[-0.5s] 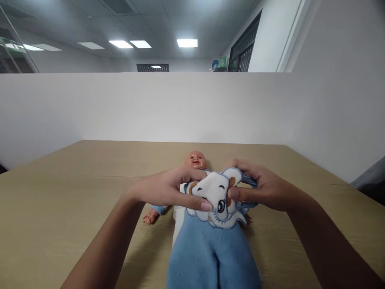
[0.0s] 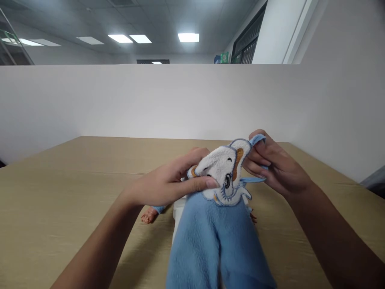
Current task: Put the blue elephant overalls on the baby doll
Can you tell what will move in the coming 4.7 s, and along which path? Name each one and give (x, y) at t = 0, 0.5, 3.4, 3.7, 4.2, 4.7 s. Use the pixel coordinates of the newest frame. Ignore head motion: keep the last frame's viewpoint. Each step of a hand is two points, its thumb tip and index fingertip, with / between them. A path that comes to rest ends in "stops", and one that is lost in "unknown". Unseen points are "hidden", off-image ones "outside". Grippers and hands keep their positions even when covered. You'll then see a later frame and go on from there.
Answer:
blue elephant overalls: (215, 221) (208, 227) outside (204, 279) (201, 259) outside
left hand: (215, 184)/(216, 176) (223, 182)/(227, 172) outside/(196, 254) (193, 260)/(195, 241) (187, 263)/(189, 239) outside/(181, 288)
right hand: (257, 140)/(254, 146) (247, 208)/(219, 181) outside/(213, 281) (210, 271)/(209, 265) (208, 254)/(209, 252) outside/(195, 283)

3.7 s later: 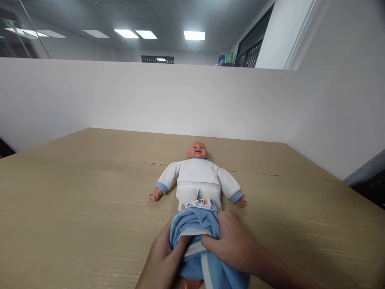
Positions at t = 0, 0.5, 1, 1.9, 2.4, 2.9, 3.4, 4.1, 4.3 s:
blue elephant overalls: (200, 241) (198, 226) (193, 255) (193, 226) (194, 230) (199, 231) (201, 229) (207, 231) (209, 232)
left hand: (192, 225)/(193, 216) (187, 228)/(189, 213) (175, 267)/(181, 251) (172, 220)/(173, 204) (170, 226)/(171, 205) (182, 206)/(181, 185) (207, 224)/(203, 211) (202, 231)/(208, 227) (206, 229)/(215, 222)
right hand: (205, 236)/(205, 233) (204, 222)/(205, 221) (198, 251)/(193, 241) (197, 238)/(189, 209) (208, 228)/(200, 209) (216, 229)/(207, 210) (224, 234)/(207, 213) (226, 215)/(212, 216) (249, 264)/(214, 244)

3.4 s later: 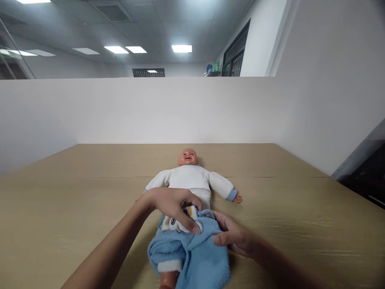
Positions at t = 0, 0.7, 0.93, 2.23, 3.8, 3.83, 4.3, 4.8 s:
blue elephant overalls: (192, 245) (200, 246) (201, 248) (206, 246) (221, 279) (221, 279) (215, 278) (210, 256)
left hand: (197, 239)/(195, 224) (193, 247)/(201, 240) (197, 244)/(208, 235) (197, 246)/(204, 236) (211, 287)/(215, 247) (211, 287)/(215, 246) (210, 288)/(215, 240) (204, 261)/(208, 234)
right hand: (215, 248)/(200, 225) (218, 226)/(205, 228) (241, 280)/(208, 259) (252, 278)/(210, 255) unknown

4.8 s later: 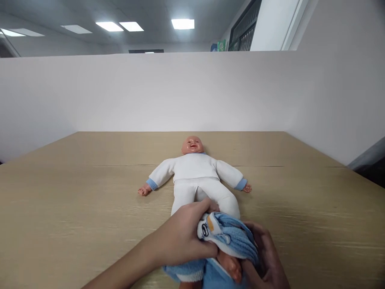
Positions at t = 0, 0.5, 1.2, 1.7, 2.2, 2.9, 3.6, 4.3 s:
blue elephant overalls: (221, 247) (218, 244) (203, 235) (202, 228) (201, 225) (199, 215) (198, 210) (197, 199)
left hand: (215, 253)/(219, 226) (205, 258)/(205, 225) (179, 239)/(184, 220) (179, 213)/(187, 199) (172, 213)/(182, 195) (179, 193)/(181, 188) (178, 188)/(177, 190) (182, 162)/(184, 164)
right hand: (240, 248)/(242, 225) (239, 264)/(231, 234) (228, 213)/(224, 214) (222, 205)/(216, 198) (224, 202)/(220, 199) (222, 196)/(216, 192) (218, 182)/(216, 186) (211, 170)/(213, 172)

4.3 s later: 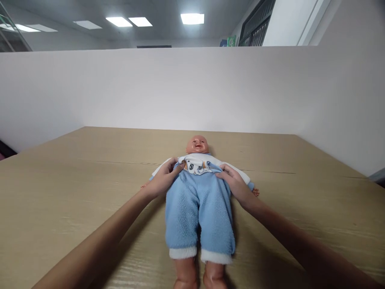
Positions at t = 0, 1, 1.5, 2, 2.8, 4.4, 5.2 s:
blue elephant overalls: (199, 203) (197, 211) (198, 210) (198, 210) (201, 208) (201, 202) (200, 207)
baby doll in white onesie: (199, 185) (197, 193) (198, 193) (197, 193) (200, 190) stops
left hand: (185, 164)/(188, 165) (174, 179)/(179, 177) (178, 179)/(182, 177) (175, 181)/(179, 176) (177, 174)/(179, 175) (172, 172)/(175, 170) (164, 173)/(168, 171)
right hand: (215, 174)/(217, 176) (224, 183)/(216, 182) (222, 179)/(218, 178) (225, 185)/(218, 183) (226, 180)/(223, 179) (168, 169)/(166, 168) (184, 164)/(172, 162)

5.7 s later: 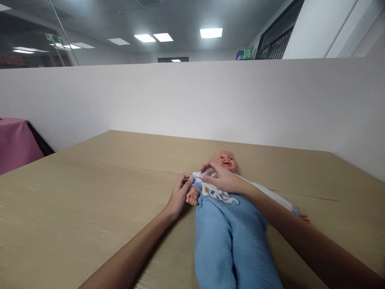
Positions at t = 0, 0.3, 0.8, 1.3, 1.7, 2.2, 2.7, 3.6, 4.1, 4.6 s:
left hand: (194, 177)/(194, 180) (195, 177)/(194, 180) (205, 173)/(203, 175) (208, 170)/(207, 170) (207, 179)/(205, 176) (213, 193)/(207, 190) (202, 202)/(201, 194) (202, 184)/(201, 182) (260, 197)/(255, 191) (272, 195)/(271, 194)
right hand: (202, 176)/(200, 172) (205, 180)/(209, 182) (214, 173)/(211, 174) (216, 170)/(212, 173) (225, 181)/(225, 178) (224, 179)/(229, 182) (225, 176)/(228, 178) (279, 216)/(279, 195) (291, 220)/(286, 201) (268, 187)/(269, 176)

